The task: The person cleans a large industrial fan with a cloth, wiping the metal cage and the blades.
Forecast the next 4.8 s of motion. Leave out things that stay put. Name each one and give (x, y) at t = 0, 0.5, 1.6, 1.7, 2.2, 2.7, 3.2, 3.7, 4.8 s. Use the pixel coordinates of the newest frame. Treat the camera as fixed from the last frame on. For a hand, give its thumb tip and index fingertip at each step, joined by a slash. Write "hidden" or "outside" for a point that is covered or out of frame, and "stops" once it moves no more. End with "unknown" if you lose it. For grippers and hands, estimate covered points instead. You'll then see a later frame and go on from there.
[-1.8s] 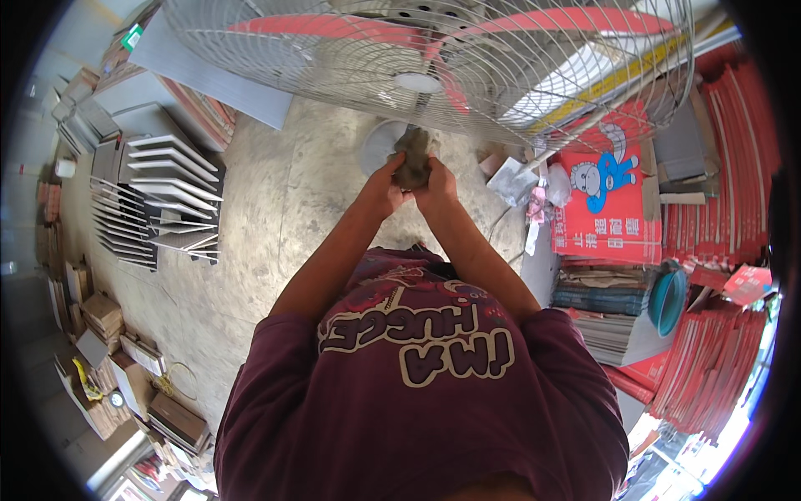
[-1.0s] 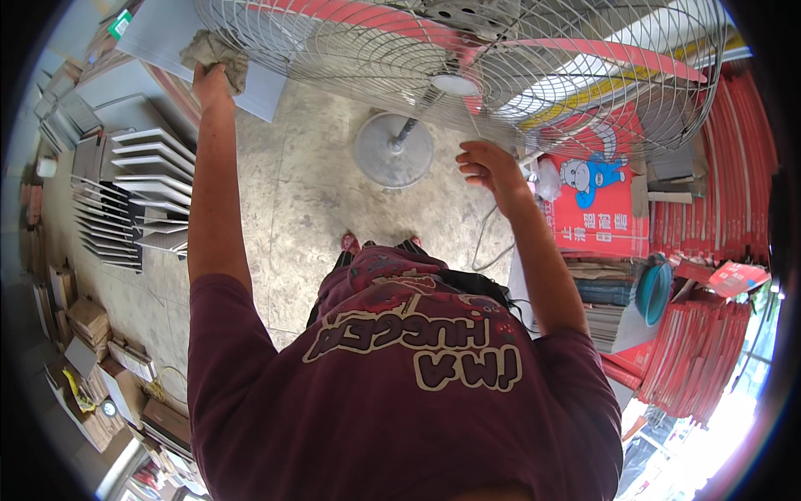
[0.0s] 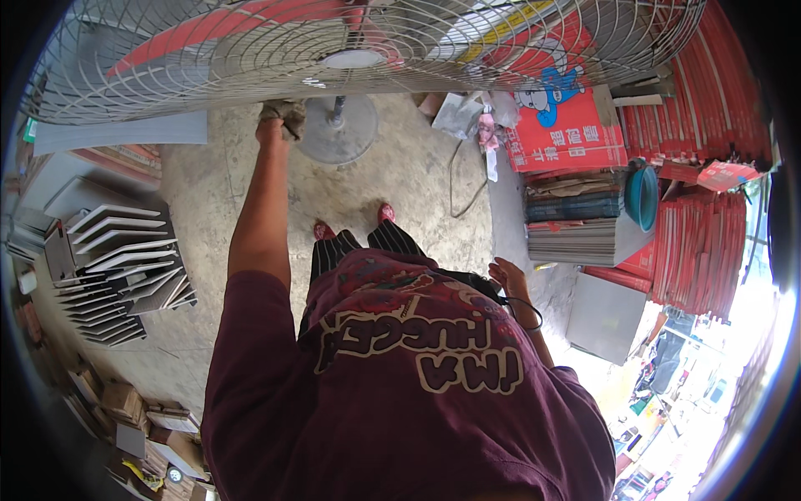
gray-brown cleaning cloth: (285, 115) (397, 112) (174, 120) (162, 116) (106, 118) (291, 121) (330, 132) (433, 162) (435, 181)
left hand: (279, 117)/(277, 107) (398, 112)/(394, 101) (157, 124)/(150, 109) (143, 121)/(134, 110) (81, 125)/(68, 112) (238, 121)/(236, 73) (272, 137)/(262, 92) (379, 153)/(366, 81) (362, 225)/(351, 167)
right hand: (502, 260)/(496, 259) (503, 256)/(497, 254) (494, 216)/(487, 216) (492, 213)/(484, 213) (485, 212)/(478, 211) (427, 134)/(412, 103) (404, 120)/(404, 106) (418, 111)/(419, 93) (569, 140)/(590, 116)

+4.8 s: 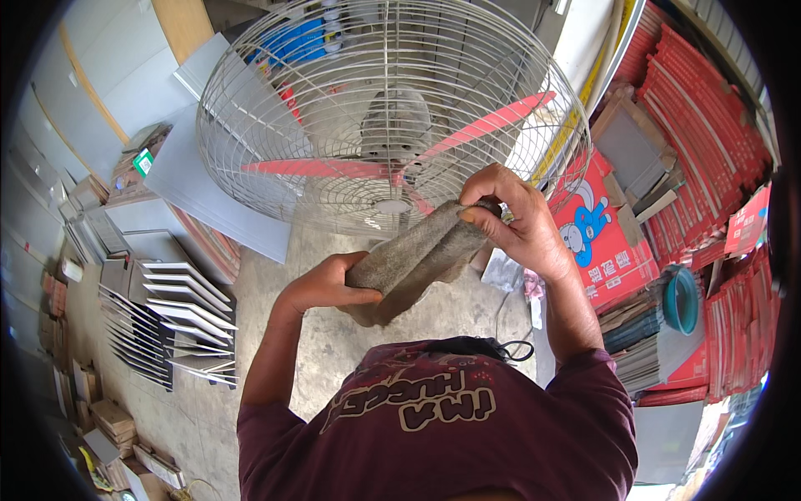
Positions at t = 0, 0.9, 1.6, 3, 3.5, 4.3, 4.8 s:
gray-brown cleaning cloth: (416, 259) (291, 72) (287, 97) (252, 114) (357, 82) (530, 132) (538, 197)
left hand: (381, 295)/(380, 267) (206, 33)/(179, 13) (213, 70)/(225, 55) (206, 133)/(203, 109) (304, 77)/(299, 38) (530, 145)/(542, 120) (523, 214)/(536, 197)
right hand: (468, 217)/(472, 199) outside (298, 14)/outside (286, 91)/(273, 85) (431, 56)/(423, 41) (580, 138)/(583, 131) (569, 198)/(575, 192)

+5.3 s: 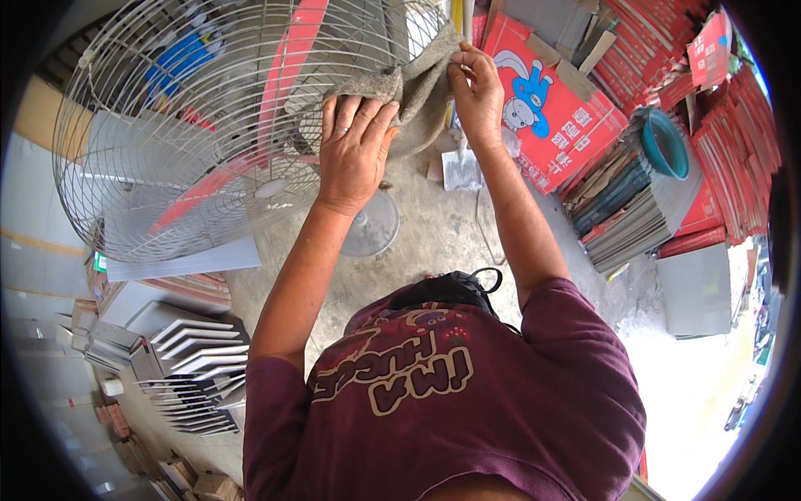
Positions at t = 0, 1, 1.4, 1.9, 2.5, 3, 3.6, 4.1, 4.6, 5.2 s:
gray-brown cleaning cloth: (407, 95) (413, 130) (386, 144) (373, 118) (408, 143) (387, 166) (356, 187) (371, 174) (287, 213) (229, 229)
left hand: (394, 132)/(393, 107) (373, 138)/(373, 147) (347, 156)/(336, 153) (322, 145)/(332, 139) (397, 178)/(387, 152) (369, 197)/(356, 175) (346, 209)/(328, 187) (361, 203)/(342, 182) (274, 242)/(256, 230) (205, 252)/(193, 242)
right hand: (452, 70)/(455, 60) (451, 93)/(456, 86) (433, 105)/(433, 98) (416, 84)/(418, 74) (449, 129)/(448, 125) (417, 158)/(417, 158) (389, 171)/(389, 169) (403, 158)/(404, 157) (341, 193)/(336, 186) (252, 160)/(235, 150)

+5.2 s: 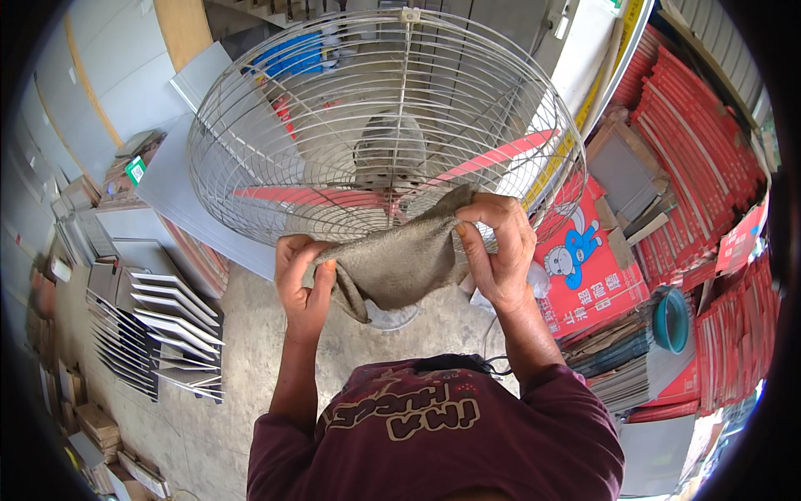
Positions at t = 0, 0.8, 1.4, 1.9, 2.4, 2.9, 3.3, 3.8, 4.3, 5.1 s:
gray-brown cleaning cloth: (396, 261) (428, 277) (401, 188) (391, 100) (386, 110) (374, 118) (375, 160) (351, 193) (315, 118) (358, 200)
left hand: (334, 260)/(328, 244) (394, 291)/(411, 287) (267, 127)/(260, 115) (363, 77)/(336, 14) (342, 75)/(350, 36) (340, 124)/(345, 106) (336, 169)/(329, 160) (330, 220)/(313, 206) (278, 138)/(265, 106) (337, 222)/(316, 185)
right hand: (461, 225)/(469, 213) (454, 234)/(459, 221) (525, 139)/(536, 129) (462, 57)/(491, 11) (458, 91)/(453, 57) (458, 140)/(433, 104) (443, 180)/(435, 147) (411, 218)/(413, 191) (375, 144)/(399, 85) (384, 214)/(387, 171)

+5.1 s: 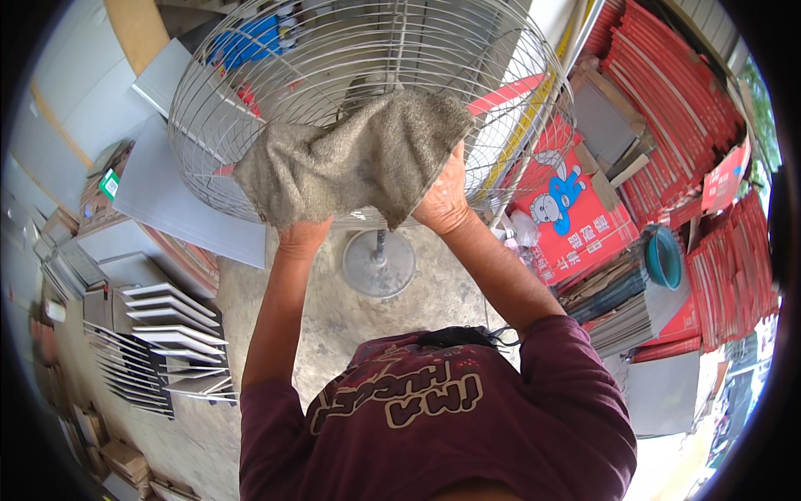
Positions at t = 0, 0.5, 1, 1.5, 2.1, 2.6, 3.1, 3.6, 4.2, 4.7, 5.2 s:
gray-brown cleaning cloth: (354, 158) (372, 130) (274, 112) (215, 176) (259, 224) (299, 212) (353, 176) (323, 174) (372, 183) (333, 222) (234, 215)
left hand: (332, 186)/(307, 150) (336, 170)/(329, 141) (237, 141)/(221, 123) (210, 176)/(188, 159) (238, 222)/(229, 211) (287, 210)/(270, 200) (361, 175)/(339, 147) (312, 158)/(299, 145) (357, 191)/(336, 161) (296, 226)/(297, 212) (227, 215)/(236, 203)
right hand: (385, 166)/(383, 122) (415, 136)/(435, 84) (285, 124)/(270, 76) (228, 215)/(222, 178) (273, 216)/(270, 217) (328, 204)/(324, 194) (427, 158)/(419, 142) (387, 160)/(382, 140) (430, 155)/(427, 139) (395, 212)/(391, 201) (376, 256)/(370, 244)

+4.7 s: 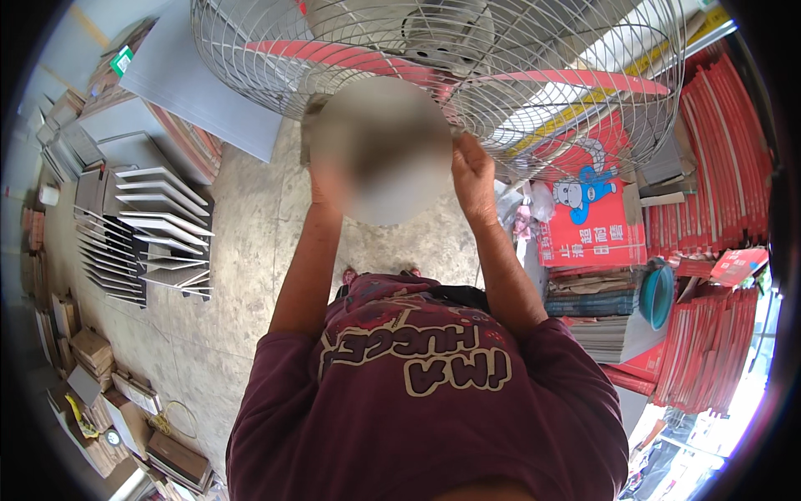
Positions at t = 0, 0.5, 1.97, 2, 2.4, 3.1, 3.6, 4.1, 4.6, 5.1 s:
gray-brown cleaning cloth: (373, 135) (258, 99) (352, 141) (356, 142) (401, 156) (419, 172) (392, 183) (402, 154) (470, 177) (462, 181)
left hand: (328, 127)/(333, 112) (249, 97)/(263, 86) (330, 114)/(345, 105) (335, 116)/(351, 107) (381, 129)/(396, 120) (394, 141)/(420, 139) (367, 148)/(396, 146) (368, 167)/(358, 166) (403, 180)/(390, 176) (367, 191)/(360, 184)
right hand: (449, 148)/(447, 134) (412, 188)/(408, 172) (444, 220)/(438, 207) (444, 221)/(439, 207) (453, 220)/(449, 208) (464, 195)/(471, 175) (434, 201)/(429, 194) (430, 150)/(425, 144) (491, 176)/(488, 173) (470, 176)/(472, 175)

